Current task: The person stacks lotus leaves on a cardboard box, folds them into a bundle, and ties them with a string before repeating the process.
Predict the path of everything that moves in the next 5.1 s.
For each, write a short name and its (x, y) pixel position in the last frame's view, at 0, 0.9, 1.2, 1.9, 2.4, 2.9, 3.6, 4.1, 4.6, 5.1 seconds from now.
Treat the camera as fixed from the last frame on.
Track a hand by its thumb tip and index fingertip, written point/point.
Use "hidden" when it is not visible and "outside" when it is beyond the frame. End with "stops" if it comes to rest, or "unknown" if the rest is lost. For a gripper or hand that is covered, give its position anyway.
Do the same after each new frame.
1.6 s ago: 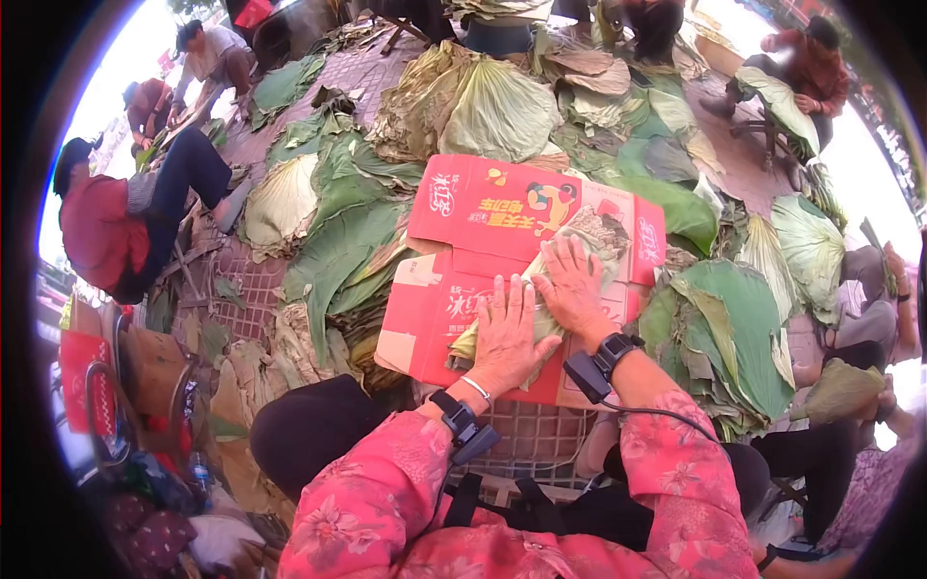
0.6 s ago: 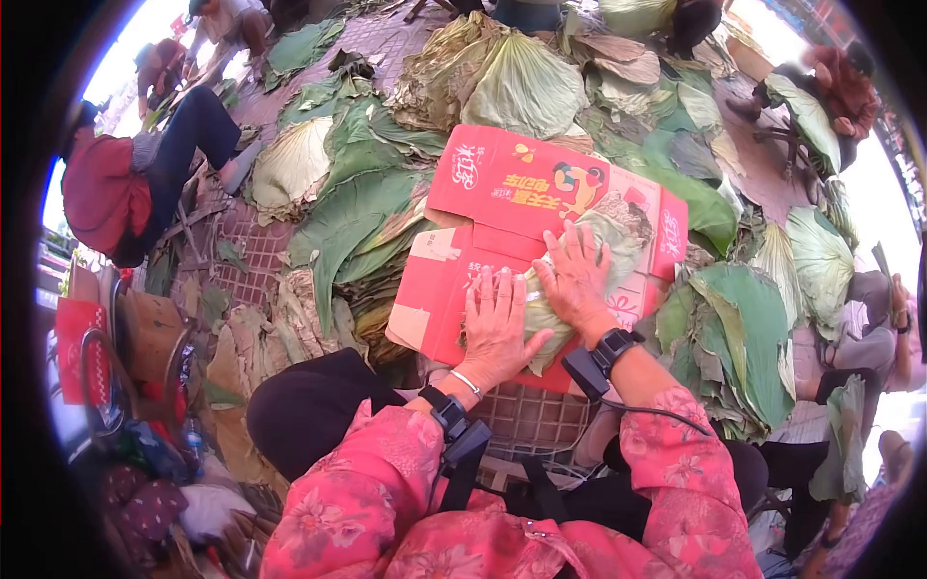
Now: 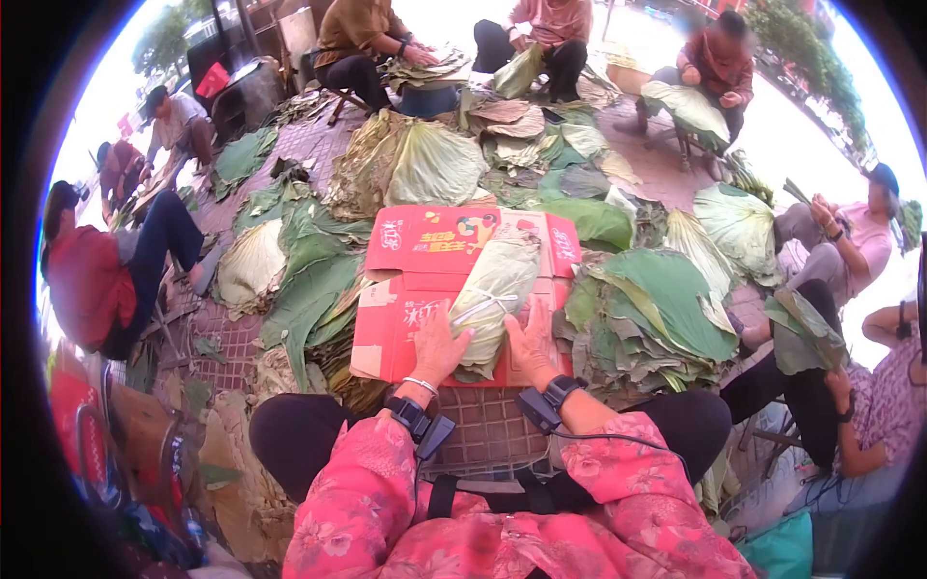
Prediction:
tied lotus leaf bundle: (492, 297) (810, 402) (715, 491) (695, 506) (695, 506) (695, 506) (695, 506) hidden hidden hidden
large green lotus leaf (bundle wrapper): (666, 297) (666, 297) (666, 297) (666, 297) (662, 288) (669, 271) (674, 286) (568, 236) (458, 287) (459, 286)
left hand: (466, 333)/(443, 305) (509, 356)/(518, 344) (511, 362)/(518, 353) (502, 364)/(505, 356) (495, 356)/(499, 348) (486, 359)/(491, 351) (489, 361)/(492, 352) (437, 319)/(461, 315) (425, 322)/(428, 315) (390, 315)/(392, 311)
right hand: (505, 320)/(529, 295) (795, 378)/(788, 368) (722, 493)/(722, 494) (677, 335)/(683, 321) (652, 329)/(660, 326) (695, 252)/(693, 256) (727, 260)/(721, 260) (512, 270)/(515, 277) (514, 314)/(517, 287) (548, 297)/(551, 280)

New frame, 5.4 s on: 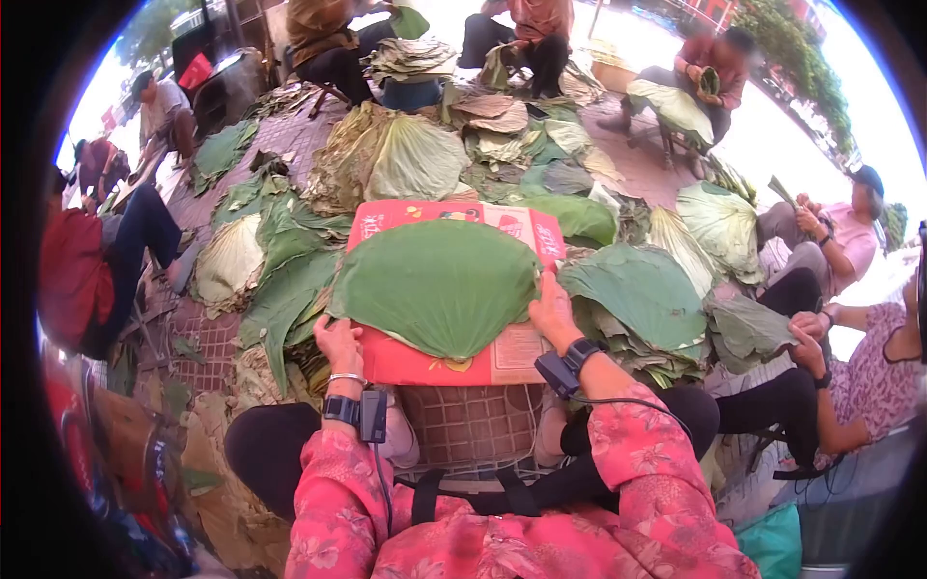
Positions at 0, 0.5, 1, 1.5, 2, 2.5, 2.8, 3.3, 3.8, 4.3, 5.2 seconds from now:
large green lotus leaf (bundle wrapper): (439, 285) (437, 235) stops
dried tan lotus leaf: hidden hidden hidden outside (318, 573) (286, 563) (131, 438) (464, 306) (466, 196) (439, 288) (432, 283)
left hand: (345, 319)/(330, 314) (413, 322)/(408, 304) (452, 355)/(452, 341) (267, 355)/(260, 342) outside (257, 552)/(261, 558) (147, 398)/(139, 381) (424, 313)/(425, 293) (410, 224)/(398, 199) (413, 309)/(405, 305) (394, 304)/(382, 301)
right hand: (539, 299)/(542, 279) (650, 344)/(650, 324) (660, 351)/(657, 333) (666, 333)/(659, 323) (671, 325)/(663, 312) (665, 327)/(658, 310) (582, 317)/(571, 286) (550, 291)/(525, 287) (532, 222)/(516, 200) (510, 294)/(518, 283) (516, 296)/(525, 287)

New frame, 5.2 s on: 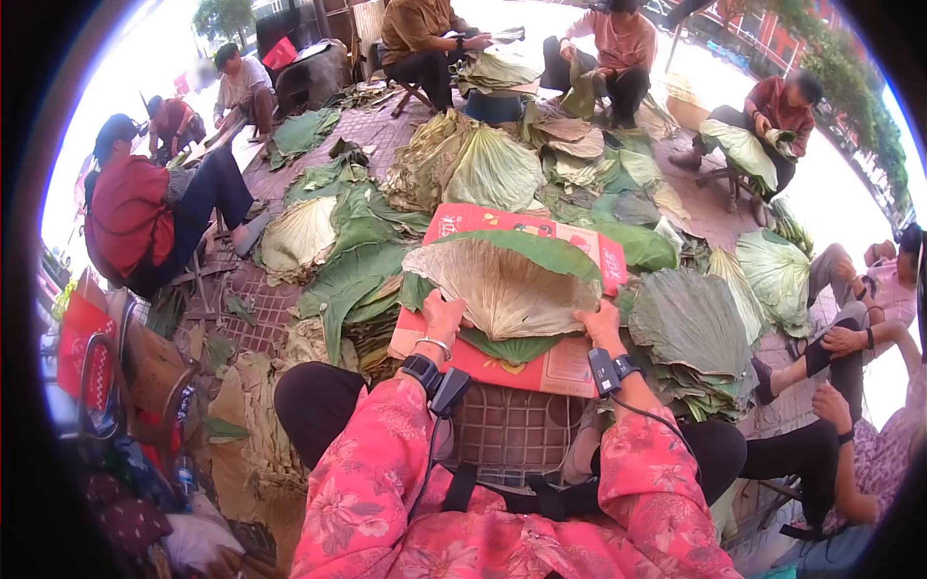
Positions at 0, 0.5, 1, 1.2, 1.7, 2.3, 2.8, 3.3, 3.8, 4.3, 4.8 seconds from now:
gray-green lotus leaf: (690, 321) (690, 321) (690, 321) (690, 321) (694, 313) (686, 317) (715, 267) (512, 291) (484, 285) (498, 283) (541, 304)
left hand: (461, 300)/(450, 296) (492, 299)/(485, 269) (523, 330)/(506, 294) (524, 330)/(507, 294) (519, 330)/(507, 297) (518, 354)/(513, 322) (518, 338)/(508, 314) (472, 301)/(473, 301) (446, 301)/(447, 293) (378, 291)/(361, 292) (515, 353)/(508, 317)
right hand: (576, 312)/(585, 305) (583, 308)/(597, 287) (541, 317)/(552, 290) (560, 317)/(569, 283) (694, 366)/(695, 355) (687, 366)/(691, 356) (758, 270)/(750, 275) (471, 317)/(471, 308) (548, 297)/(551, 270) (509, 332)/(519, 301) (630, 331)/(635, 300)

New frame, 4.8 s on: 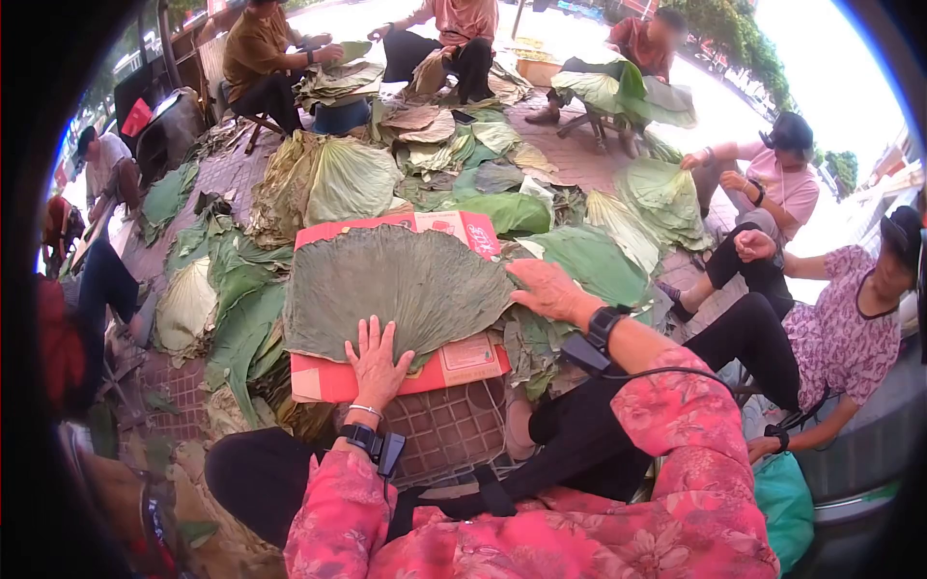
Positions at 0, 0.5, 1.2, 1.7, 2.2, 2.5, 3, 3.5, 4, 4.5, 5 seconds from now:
large green lotus leaf (bundle wrapper): hidden hidden hidden hidden hidden hidden (421, 356) (412, 354) (409, 362) (405, 360) (384, 366)
dried tan lotus leaf: hidden hidden hidden hidden hidden hidden (433, 278) (440, 264) (389, 278) (384, 276) (380, 291)
gray-green lotus leaf: (394, 289) (394, 289) (394, 289) (394, 289) (448, 309) (447, 288) (289, 316) (280, 305) (273, 312) (261, 320) (295, 299)
small green lotus leaf: (591, 263) (580, 251) (371, 276) (380, 283) (383, 292) (374, 282) (364, 290) (365, 285) (335, 272) (331, 271) (335, 283)
left hand: (408, 357)/(389, 324) (408, 353)/(389, 326) (330, 317)/(347, 323) (346, 328)/(332, 313) (422, 368)/(419, 339) (400, 332)/(399, 309) (431, 331)/(411, 324) (452, 290)/(440, 273) (358, 312)/(340, 288) (356, 326)/(348, 314) (304, 342)/(289, 357)
right hand: (513, 299)/(510, 267) (622, 267)/(631, 271) (384, 356)/(375, 337) (385, 358)/(372, 339) (470, 316)/(464, 321) (468, 334)/(458, 339) (491, 275)/(464, 266) (466, 268)/(443, 266) (386, 332)/(389, 298) (371, 326)/(372, 297) (370, 329)/(374, 297)

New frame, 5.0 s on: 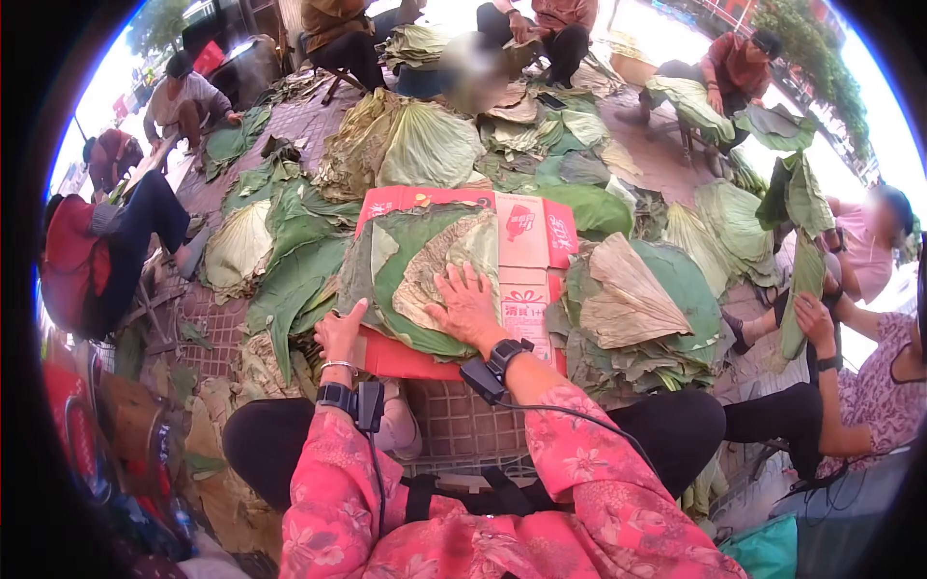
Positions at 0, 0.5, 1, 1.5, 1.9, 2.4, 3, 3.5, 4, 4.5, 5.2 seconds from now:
large green lotus leaf (bundle wrapper): (435, 342) (428, 341) (442, 277) (444, 271) (445, 269) (446, 271) (451, 275) (450, 274) (451, 271) (449, 274) (422, 261)
dried tan lotus leaf: (446, 268) (446, 263) (475, 244) (476, 242) (475, 240) (474, 238) (475, 239) (474, 238) (474, 237) (475, 247) hidden
gray-green lotus leaf: (358, 272) (352, 254) hidden hidden hidden hidden hidden hidden hidden hidden hidden
left hand: (357, 307)/(338, 319) (365, 285)/(347, 270) (464, 297)/(442, 274) (457, 289)/(438, 270) (439, 280)/(435, 266) (458, 298)/(446, 271) (452, 294)/(440, 275) (434, 276)/(432, 273) (439, 277)/(439, 271) (458, 296)/(453, 279) (401, 271)/(403, 260)
right hand: (430, 308)/(440, 275) (429, 307)/(439, 274) (445, 309)/(445, 276) (441, 309)/(440, 276) (444, 299)/(443, 271) (472, 280)/(481, 254) (486, 269)/(486, 259) (468, 270)/(463, 265) (454, 284)/(470, 284) (479, 299)/(495, 291) (405, 287)/(413, 283)

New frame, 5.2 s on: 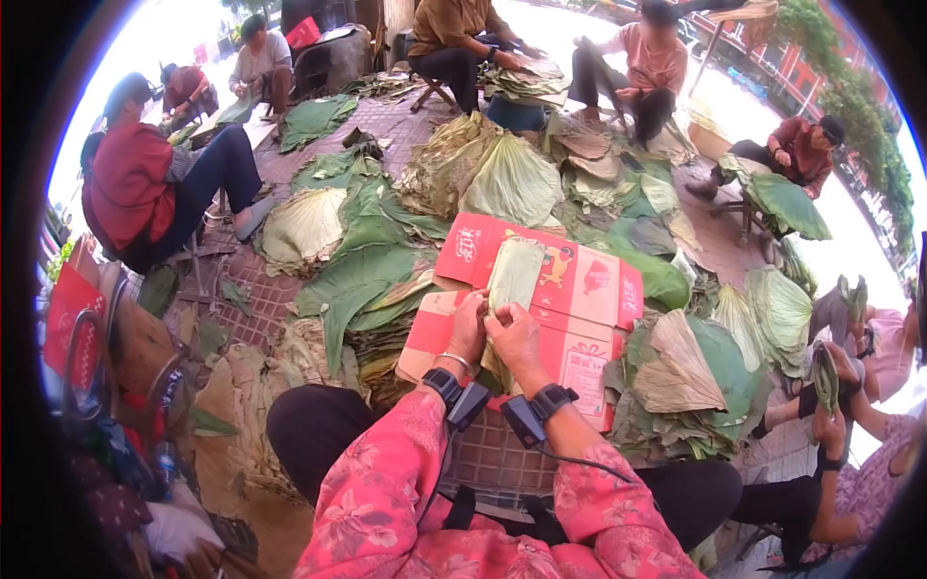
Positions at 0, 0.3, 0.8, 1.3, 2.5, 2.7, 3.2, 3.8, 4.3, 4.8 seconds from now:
large green lotus leaf (bundle wrapper): (510, 297) (507, 306) (504, 308) (507, 314) (514, 334) (524, 336) (565, 353) (531, 349) stops
white string: hidden hidden hidden hidden hidden (486, 450) (509, 297) (480, 312) (536, 302) (527, 308)
left hand: (486, 301)/(489, 290) (490, 300)/(479, 288) (489, 328)/(477, 306) (494, 320)/(483, 314) (501, 332)/(505, 321) (508, 331)/(518, 329) (538, 360)/(549, 348) (517, 345)/(506, 324) (523, 333)/(534, 329) (541, 348)/(535, 344)
right hand: (490, 318)/(497, 315) (497, 310)/(490, 317) (499, 318)/(507, 293) (512, 334)/(516, 311) (531, 492)/(533, 489) (506, 464)/(507, 466) (566, 372)/(561, 359) (549, 356)/(548, 351) (519, 355)/(524, 345) (527, 334)/(522, 325)

